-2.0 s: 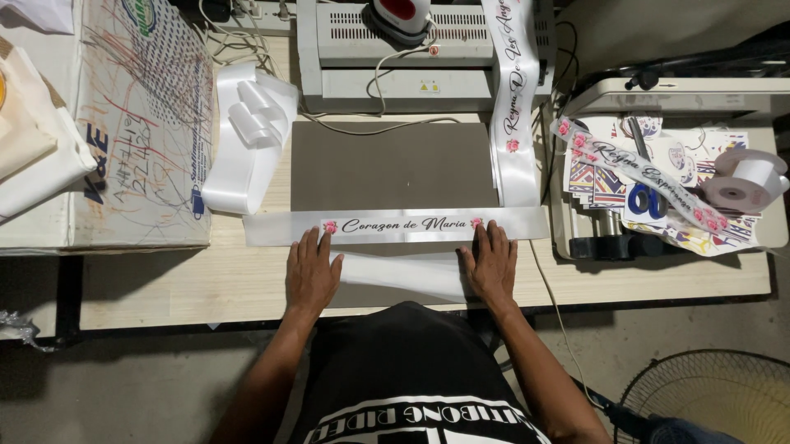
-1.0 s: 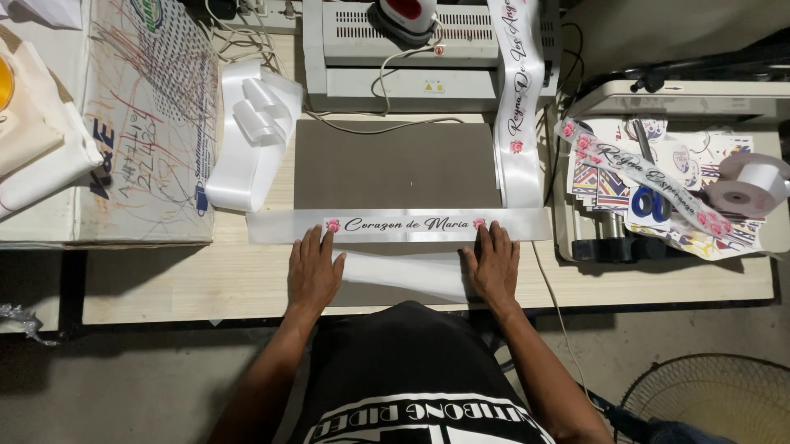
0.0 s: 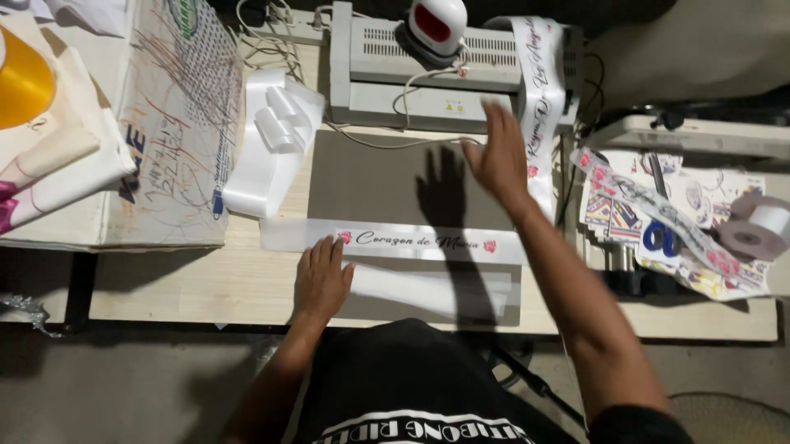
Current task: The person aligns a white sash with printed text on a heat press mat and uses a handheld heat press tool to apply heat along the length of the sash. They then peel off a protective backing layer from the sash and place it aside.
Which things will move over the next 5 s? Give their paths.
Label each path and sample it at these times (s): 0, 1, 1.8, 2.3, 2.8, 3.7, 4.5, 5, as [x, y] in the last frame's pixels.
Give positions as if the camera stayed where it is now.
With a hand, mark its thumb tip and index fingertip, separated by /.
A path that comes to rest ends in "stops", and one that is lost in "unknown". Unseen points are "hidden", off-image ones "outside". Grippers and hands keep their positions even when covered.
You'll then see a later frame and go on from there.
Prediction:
white and red mini heat press: [437, 21] [444, 32] [423, 241] [419, 239] [419, 239] [411, 238] stops
right hand: [466, 143]/[486, 102] [447, 48]/[464, 24] [409, 241]/[426, 231] [403, 235]/[420, 227] [406, 235]/[422, 228] [398, 233]/[417, 230] stops

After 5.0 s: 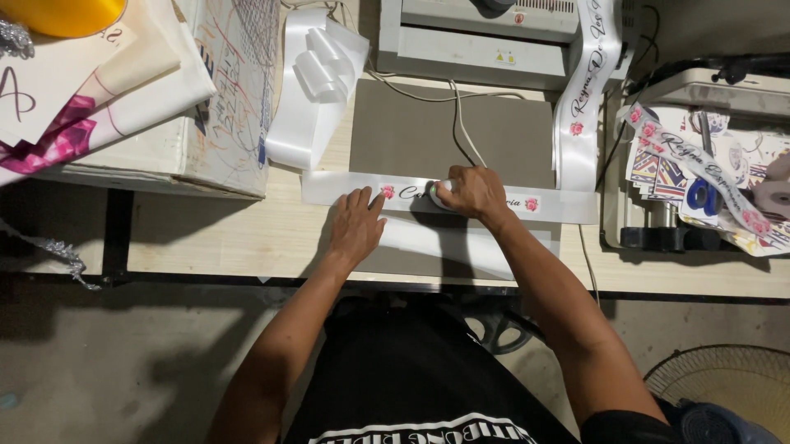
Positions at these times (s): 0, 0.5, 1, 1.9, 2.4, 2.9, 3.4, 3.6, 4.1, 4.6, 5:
white and red mini heat press: [451, 194] [451, 194] [442, 192] [418, 193] [411, 192] [407, 192] [396, 190] stops
left hand: [384, 223]/[382, 195] [384, 222]/[382, 194] [385, 222]/[382, 195] [385, 222]/[380, 196] [383, 222]/[374, 199] [378, 221]/[371, 201] [376, 224]/[369, 210] stops
right hand: [439, 185]/[454, 185] [438, 185]/[455, 186] [431, 184]/[448, 186] [403, 185]/[422, 185] [398, 185]/[416, 187] [391, 184]/[410, 186] [380, 185]/[401, 186] stops

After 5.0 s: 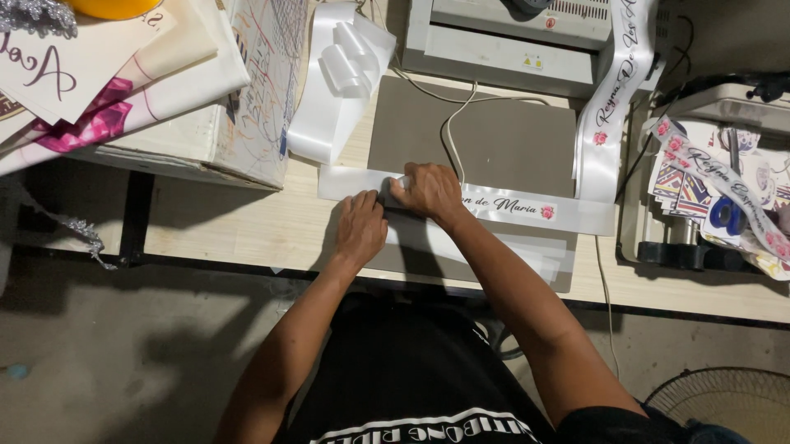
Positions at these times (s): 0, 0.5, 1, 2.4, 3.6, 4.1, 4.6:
white and red mini heat press: [406, 189] [406, 189] [433, 191] [468, 139] [483, 207] [483, 205] [492, 207]
left hand: [386, 222]/[378, 209] [384, 221]/[379, 208] [385, 218]/[380, 197] [462, 171]/[456, 150] [514, 201]/[487, 211] [511, 201]/[488, 209] [518, 201]/[497, 210]
right hand: [392, 182]/[413, 184] [393, 182]/[412, 182] [421, 182]/[440, 186] [478, 141]/[472, 147] [547, 251]/[548, 263] [544, 257]/[546, 268] [538, 257]/[540, 267]

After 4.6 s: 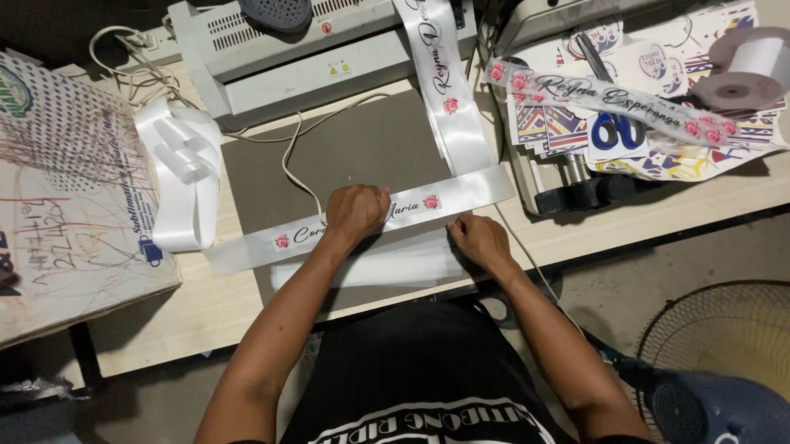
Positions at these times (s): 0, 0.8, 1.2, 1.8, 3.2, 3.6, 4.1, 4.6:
white and red mini heat press: [363, 210] [369, 210] [384, 210] [387, 208] [409, 201] [414, 200] [412, 200] hidden
left hand: [385, 191]/[372, 208] [393, 192]/[380, 209] [410, 191]/[397, 207] [415, 191]/[400, 206] [439, 182]/[423, 199] [443, 181]/[430, 199] [441, 179]/[427, 197] [436, 191]/[428, 168]
right hand: [449, 226]/[461, 232] [447, 227]/[459, 233] [448, 226]/[458, 233] [447, 227]/[458, 234] [447, 227]/[458, 233] [447, 228]/[458, 236] [444, 226]/[456, 234] [382, 169]/[384, 162]

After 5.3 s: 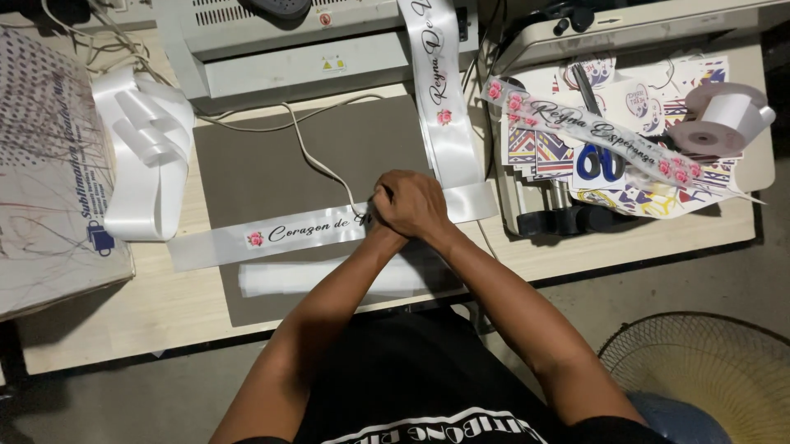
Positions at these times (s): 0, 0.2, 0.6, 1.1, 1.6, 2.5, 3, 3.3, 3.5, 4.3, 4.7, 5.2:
white and red mini heat press: hidden hidden [399, 196] [396, 210] [395, 207] [359, 215] [338, 222] [370, 214] [393, 209] [396, 211] [347, 220] [308, 226]
left hand: [432, 202]/[427, 184] [433, 203]/[427, 184] [408, 176]/[411, 172] [291, 220]/[287, 201] [274, 226]/[285, 204] [275, 219]/[287, 198] [274, 217]/[286, 200] [270, 218]/[283, 200] [271, 217]/[283, 201] [267, 220]/[279, 202] [263, 218]/[276, 201] [233, 226]/[246, 211]
right hand: [378, 189]/[383, 189] [379, 192]/[382, 191] [415, 162]/[414, 147] [376, 202]/[396, 197] [381, 192]/[395, 191] [343, 202]/[363, 202] [324, 208]/[345, 212] [356, 203]/[375, 206] [379, 197]/[399, 203] [381, 199]/[399, 200] [332, 208]/[352, 209] [291, 213]/[313, 217]

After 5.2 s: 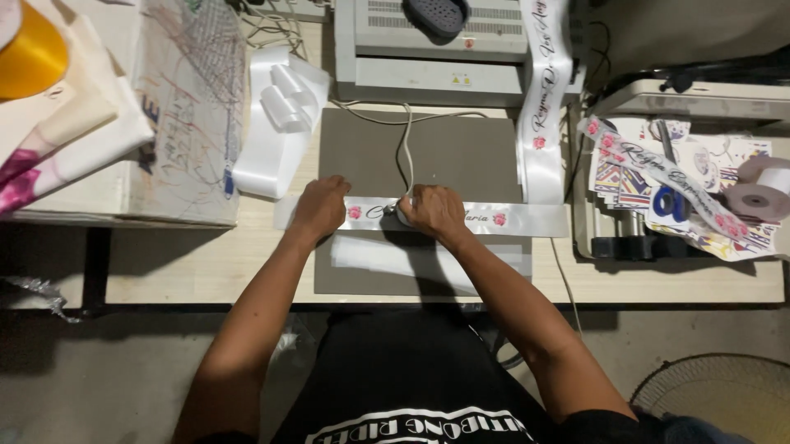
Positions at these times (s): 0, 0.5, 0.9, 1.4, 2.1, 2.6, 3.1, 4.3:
white and red mini heat press: [413, 212] [375, 210] [363, 206] [361, 209] [436, 211] [485, 213] [484, 212] [458, 21]
left hand: [336, 200]/[348, 191] [323, 197]/[338, 188] [323, 196]/[338, 183] [325, 192]/[337, 181] [323, 193]/[330, 187] [323, 189]/[328, 188] [385, 202]/[393, 180] [468, 95]/[457, 61]
right hand: [404, 196]/[419, 205] [365, 193]/[378, 190] [352, 196]/[366, 198] [349, 199]/[363, 202] [430, 198]/[441, 206] [479, 199]/[488, 202] [481, 194]/[493, 209] [457, 15]/outside

